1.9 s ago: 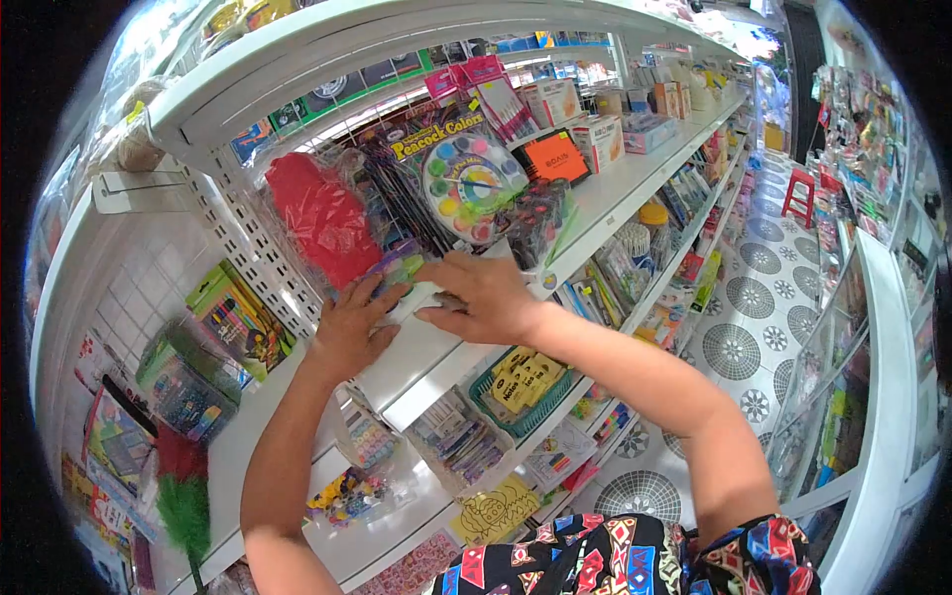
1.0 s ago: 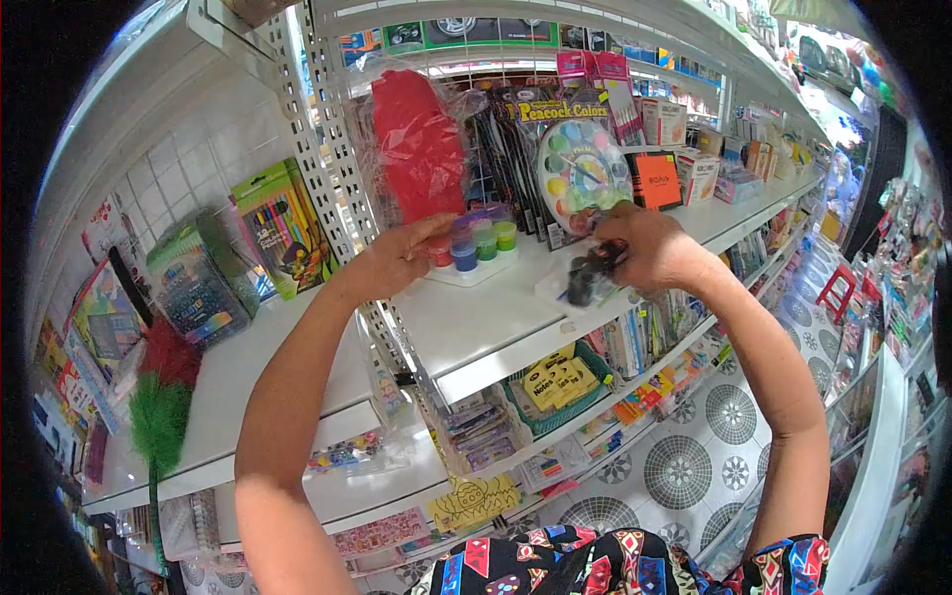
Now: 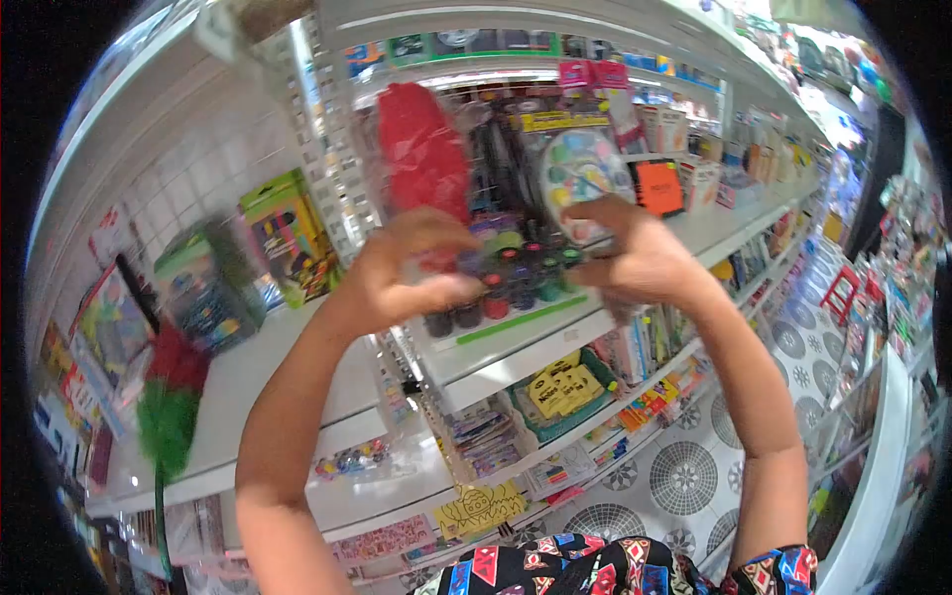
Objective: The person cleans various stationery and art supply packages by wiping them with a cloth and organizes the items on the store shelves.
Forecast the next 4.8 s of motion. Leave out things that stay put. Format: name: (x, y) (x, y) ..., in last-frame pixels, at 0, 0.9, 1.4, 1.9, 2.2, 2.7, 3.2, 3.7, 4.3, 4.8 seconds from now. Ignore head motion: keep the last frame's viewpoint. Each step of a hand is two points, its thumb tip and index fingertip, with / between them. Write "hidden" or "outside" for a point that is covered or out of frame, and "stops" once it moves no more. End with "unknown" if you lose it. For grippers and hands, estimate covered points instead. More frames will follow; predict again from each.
bag of black-lidded paint jars with green strip: (506, 290) (526, 288) stops
small grey cloth: (616, 302) (771, 347) (858, 419) (806, 393) (798, 398) (799, 401) (806, 376) (785, 294) (777, 355) (777, 357)
Peacock Colors paint palette pack: (577, 171) (577, 171) (577, 171) (577, 171) (578, 177) (583, 179) (677, 179) (730, 333) (708, 360) (731, 399)
left hand: (462, 290)/(473, 242) (510, 212)/(492, 172) (546, 151)/(508, 133) (540, 147)/(518, 138) (567, 148)/(534, 149) (567, 122)/(561, 140) (688, 108)/(675, 127) (730, 285)/(735, 285) (689, 332)/(702, 326) (729, 368)/(739, 367)
right hand: (575, 279)/(574, 217) (760, 338)/(761, 312) (848, 492)/(854, 455) (772, 461)/(751, 439) (763, 461)/(742, 437) (764, 455)/(757, 434) (798, 370)/(806, 363) (778, 303)/(787, 283) (771, 371)/(781, 347) (772, 357)/(772, 351)

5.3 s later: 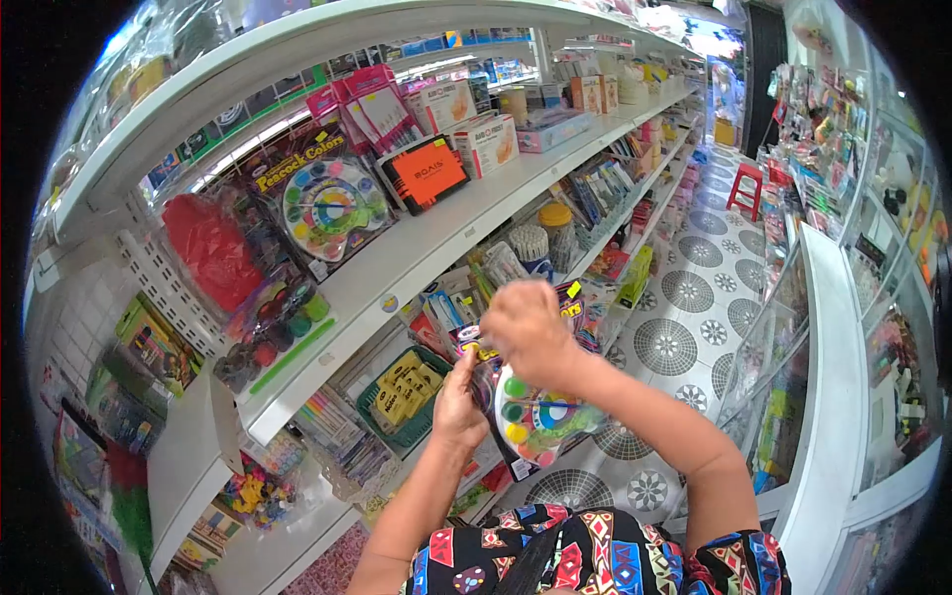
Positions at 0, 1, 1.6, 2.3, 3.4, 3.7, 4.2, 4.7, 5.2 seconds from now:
small grey cloth: (492, 330) (620, 360) (520, 390) (568, 426) (635, 389) (646, 362) (561, 371) (449, 356) (407, 217)
Peacock Colors paint palette pack: (535, 390) (537, 360) (533, 333) (525, 343) (555, 385) (562, 384) (406, 334) (156, 442) (179, 465)
left hand: (463, 347)/(491, 337) (471, 331)/(497, 324) (500, 347)/(508, 340) (493, 352)/(508, 345) (518, 393)/(504, 363) (522, 398)/(503, 357) (364, 378)/(329, 342) (137, 486)/(139, 473) (145, 488)/(146, 477)
right hand: (498, 343)/(493, 331) (600, 372)/(599, 337) (536, 425)/(522, 409) (585, 423)/(586, 405) (641, 359)/(602, 361) (645, 336)/(626, 322) (548, 392)/(531, 357) (445, 372)/(433, 347) (391, 213)/(396, 197)

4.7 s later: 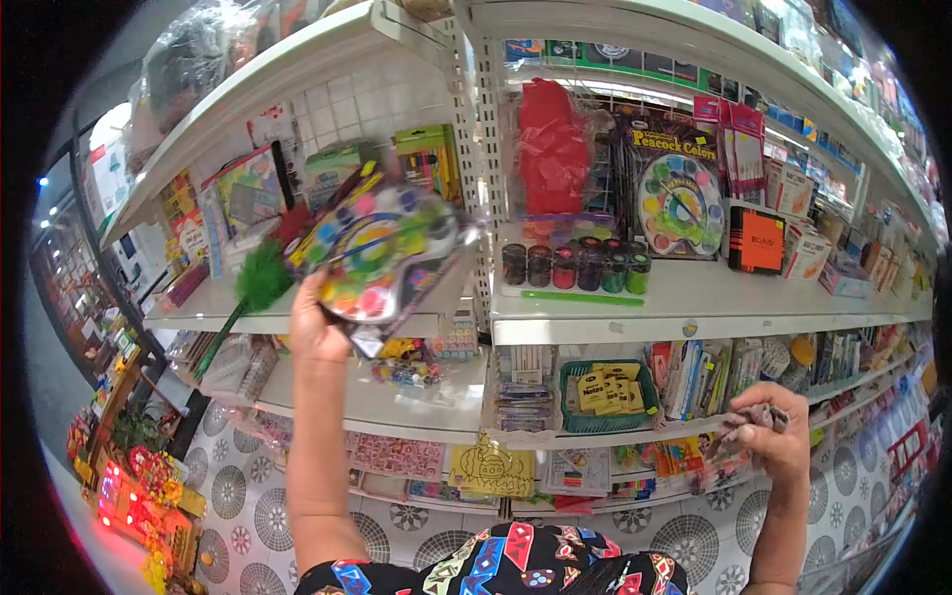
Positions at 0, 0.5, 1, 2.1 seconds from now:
small grey cloth: (750, 424) (762, 282) (715, 245) (712, 250)
Peacock Colors paint palette pack: (379, 250) (368, 281) (365, 285) (454, 269)
left hand: (322, 267)/(335, 259) (318, 271)/(327, 263) (311, 272)/(303, 254) (692, 199)/(665, 172)
right hand: (744, 434)/(739, 406) (757, 270)/(761, 259) (706, 222)/(721, 203) (707, 224)/(740, 201)

